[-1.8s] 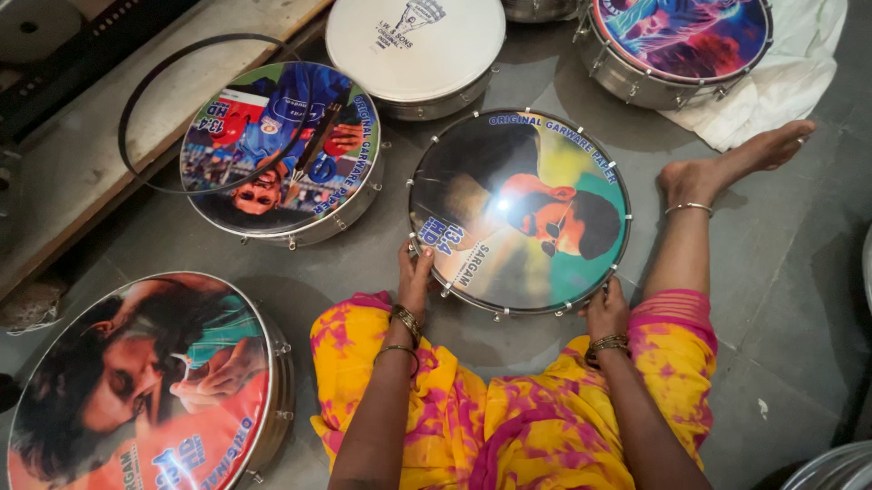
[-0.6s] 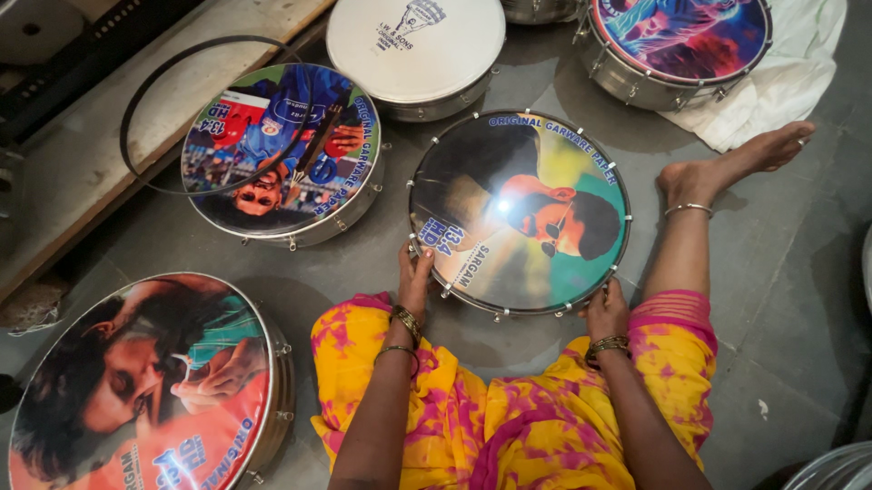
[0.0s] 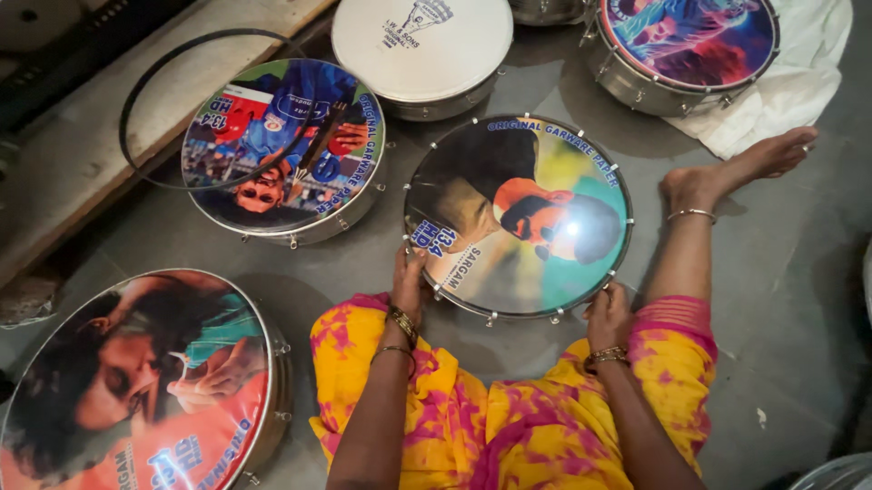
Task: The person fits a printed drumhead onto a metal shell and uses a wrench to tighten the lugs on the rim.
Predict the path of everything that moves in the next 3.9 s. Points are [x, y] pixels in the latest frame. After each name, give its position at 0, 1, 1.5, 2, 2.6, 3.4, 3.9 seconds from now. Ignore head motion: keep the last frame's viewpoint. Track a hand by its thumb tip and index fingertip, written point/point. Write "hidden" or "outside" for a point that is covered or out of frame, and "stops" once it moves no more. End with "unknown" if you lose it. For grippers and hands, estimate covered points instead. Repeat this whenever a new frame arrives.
metal drum with printed head of a man in sunglasses: [518, 218] [524, 198] [525, 218] [532, 232] [546, 239] [562, 227] [556, 224]
left hand: [420, 256]/[416, 241] [431, 264]/[472, 273] [451, 295]/[499, 310] [456, 285]/[444, 296] [585, 162]/[583, 114] [614, 142]/[606, 99] [616, 126]/[606, 94]
right hand: [602, 290]/[597, 286] [610, 190]/[623, 186] [584, 155]/[600, 146] [577, 173]/[588, 160] [621, 193]/[610, 168] [665, 186]/[660, 161] [644, 178]/[633, 161]

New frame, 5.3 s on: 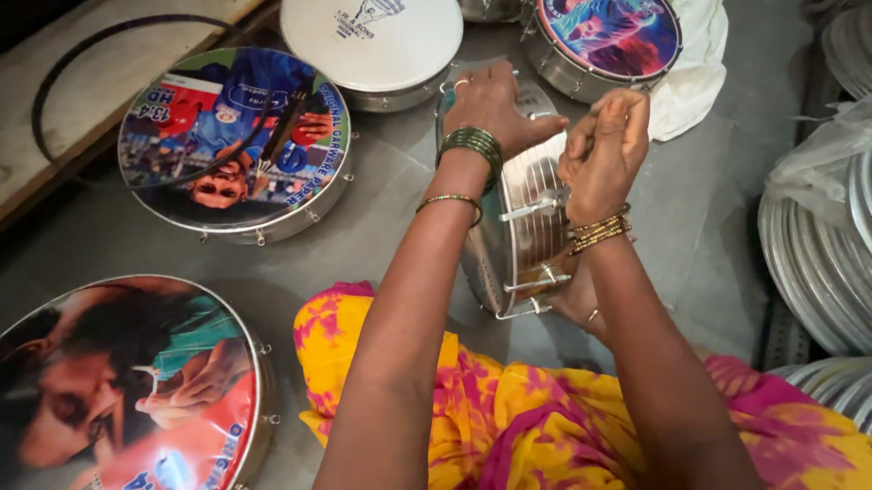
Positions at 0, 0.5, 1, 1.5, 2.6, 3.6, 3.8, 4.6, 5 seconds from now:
metal drum with printed head of a man in sunglasses: [507, 197] [511, 201] [520, 193] [518, 197] [501, 190] [489, 173] [482, 166] [511, 161] [519, 183]
small steel wrench: hidden [579, 177] [584, 156] hidden hidden [317, 274] [318, 275] [283, 247] [429, 222]
red printed drumhead with long-haired man: [116, 406] [116, 406] [116, 406] [116, 406] [116, 406] [164, 415] [153, 418] [94, 402] [94, 402]
left hand: [561, 129]/[511, 89] [556, 138]/[510, 106] [552, 133]/[505, 111] [546, 127]/[496, 117] [539, 122]/[488, 87] [532, 129]/[478, 94] [531, 129]/[477, 94] [508, 127]/[450, 89] [546, 100]/[481, 56]
right hand: [620, 99]/[599, 113] [589, 138]/[589, 135] [574, 137]/[575, 126] [616, 280]/[619, 288] [479, 222]/[470, 206] [285, 280]/[288, 278] [278, 278]/[282, 277] [230, 245]/[228, 249] [432, 69]/[431, 68]

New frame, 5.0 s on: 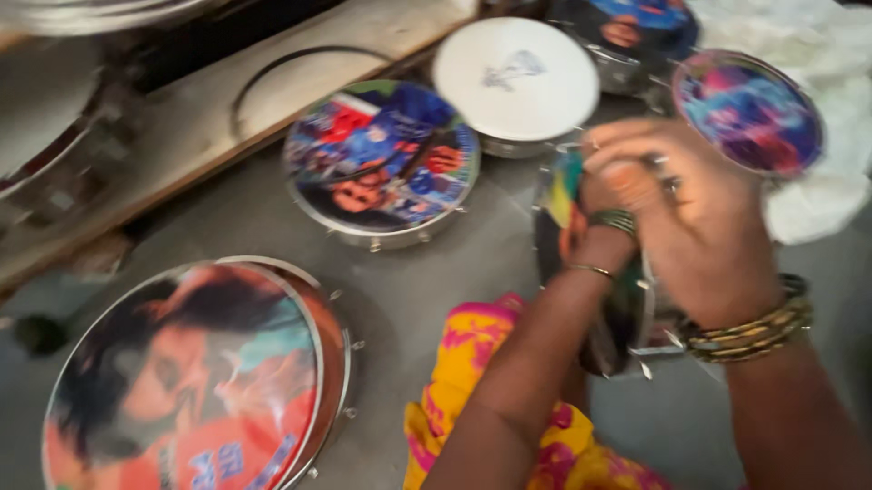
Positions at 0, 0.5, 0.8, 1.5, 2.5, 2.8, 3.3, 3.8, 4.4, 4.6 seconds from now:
metal drum with printed head of a man in sunglasses: [620, 265] [632, 275] [646, 270] [655, 266] [648, 251] [651, 254] [668, 263] [672, 284] [664, 276] [660, 275]
small steel wrench: [529, 283] [804, 318] [792, 319] [720, 321] [747, 284] [759, 295] [750, 354] [810, 322] [756, 297] [745, 290]
left hand: [671, 196]/[614, 140] [685, 199]/[627, 165] [707, 199]/[653, 161] [738, 205]/[690, 163] [704, 170]/[654, 144] [709, 165]/[660, 152] [748, 205]/[709, 170] [737, 261]/[705, 200] [730, 256]/[701, 196] [720, 251]/[703, 198]
right hand: [609, 174]/[601, 168] [833, 264]/[812, 257] [805, 294]/[796, 278] [732, 292]/[727, 282] [754, 251]/[754, 250] [771, 275]/[773, 273] [761, 352]/[767, 342] [842, 308]/[838, 305] [766, 263]/[762, 262] [746, 250]/[741, 251]

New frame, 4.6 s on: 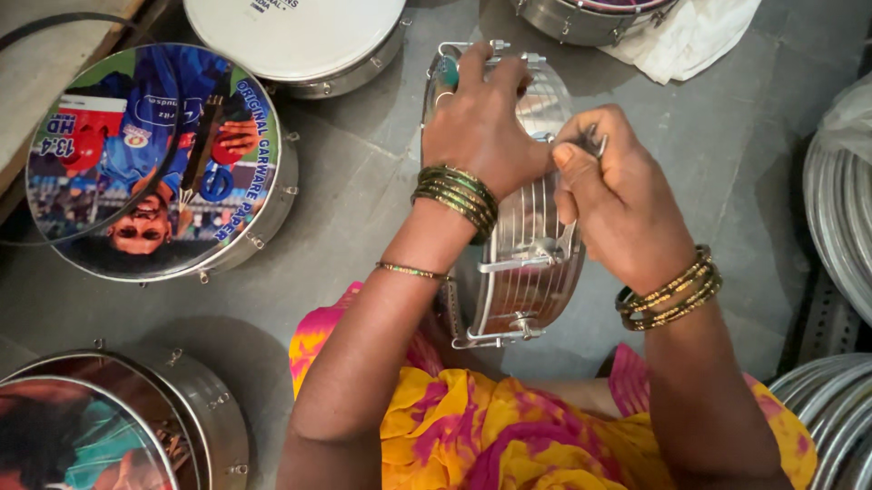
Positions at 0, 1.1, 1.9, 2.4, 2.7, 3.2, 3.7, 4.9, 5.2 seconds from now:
metal drum with printed head of a man in sunglasses: [504, 197] [493, 218] [529, 226] [529, 223] [530, 218] [533, 215] [538, 214] hidden [525, 231]
small steel wrench: [578, 197] [540, 315] [625, 318] [600, 276] [603, 274] [601, 285] [541, 352] hidden [633, 326]
left hand: [559, 143]/[520, 82] [534, 172]/[476, 109] [575, 230]/[545, 154] [593, 231]/[561, 136] [588, 235]/[563, 139] [598, 230]/[558, 139] [570, 215]/[542, 143] unknown
right hand: [564, 148]/[563, 147] [540, 368]/[544, 373] [645, 310]/[650, 275] [615, 254]/[603, 233] [611, 249]/[599, 231] [600, 260]/[596, 244] [523, 402]/[520, 396] [457, 234]/[474, 208] [665, 284]/[672, 260]

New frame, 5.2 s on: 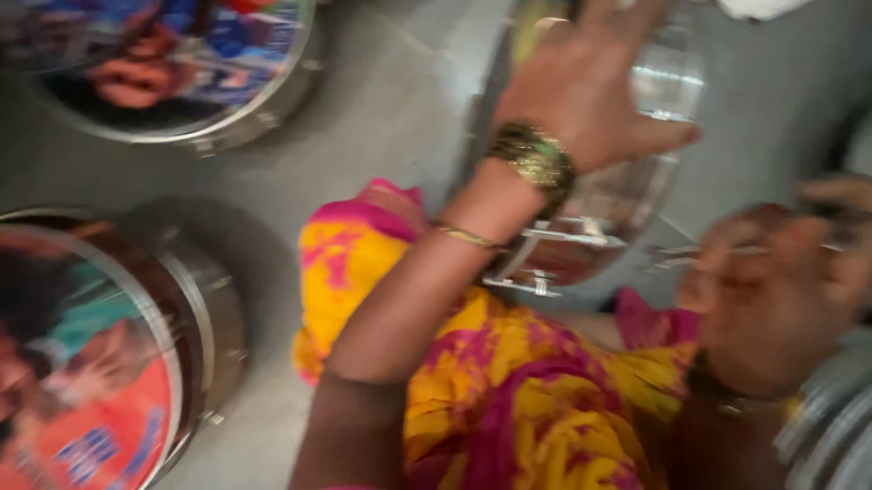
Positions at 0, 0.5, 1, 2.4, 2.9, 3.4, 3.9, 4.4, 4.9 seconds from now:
metal drum with printed head of a man in sunglasses: [593, 143] [608, 139] [612, 132] [626, 125] [617, 130] [603, 123] [636, 135] [612, 124] [604, 126]
small steel wrench: [722, 253] [707, 203] [666, 273] [669, 305] [841, 77] [723, 34] [805, 131] [685, 167] [803, 27]
left hand: [674, 137]/[662, 7] [676, 120]/[660, 25] [682, 135]/[675, 18] [675, 129]/[656, 67] [642, 116]/[649, 97] [643, 122]/[638, 104] [696, 176]/[683, 156] [644, 110]/[628, 93] [641, 110]/[624, 92]
right hand: [792, 207]/[789, 186] [743, 175]/[730, 162] [660, 269]/[667, 260] [659, 317]/[687, 312] outside outside [866, 74]/[854, 55] [655, 212]/[682, 221] outside

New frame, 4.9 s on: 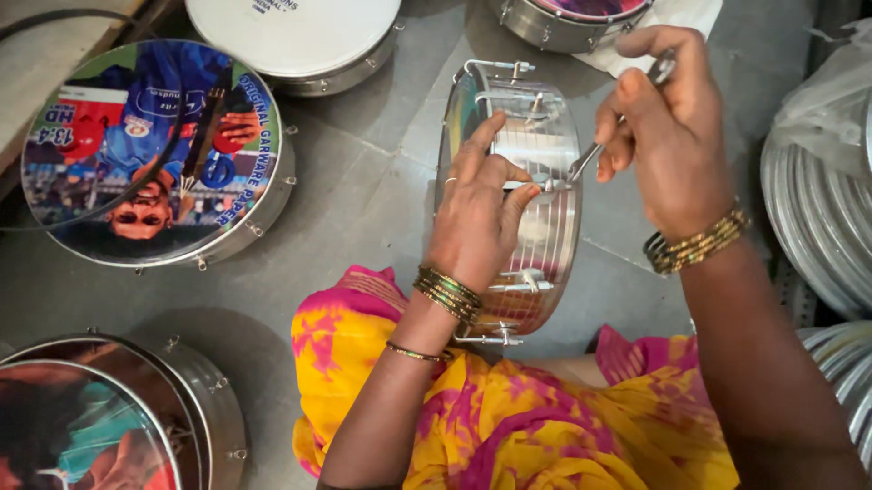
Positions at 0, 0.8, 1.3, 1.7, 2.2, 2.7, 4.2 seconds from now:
small steel wrench: [617, 120] [562, 230] [611, 121] [560, 114] [564, 239] [574, 117] [546, 120]
right hand: [627, 72]/[625, 57] [544, 264]/[550, 265] [631, 72]/[620, 55] [545, 68]/[534, 64] [554, 276]/[558, 281] [572, 54]/[553, 47] [529, 74]/[513, 74]

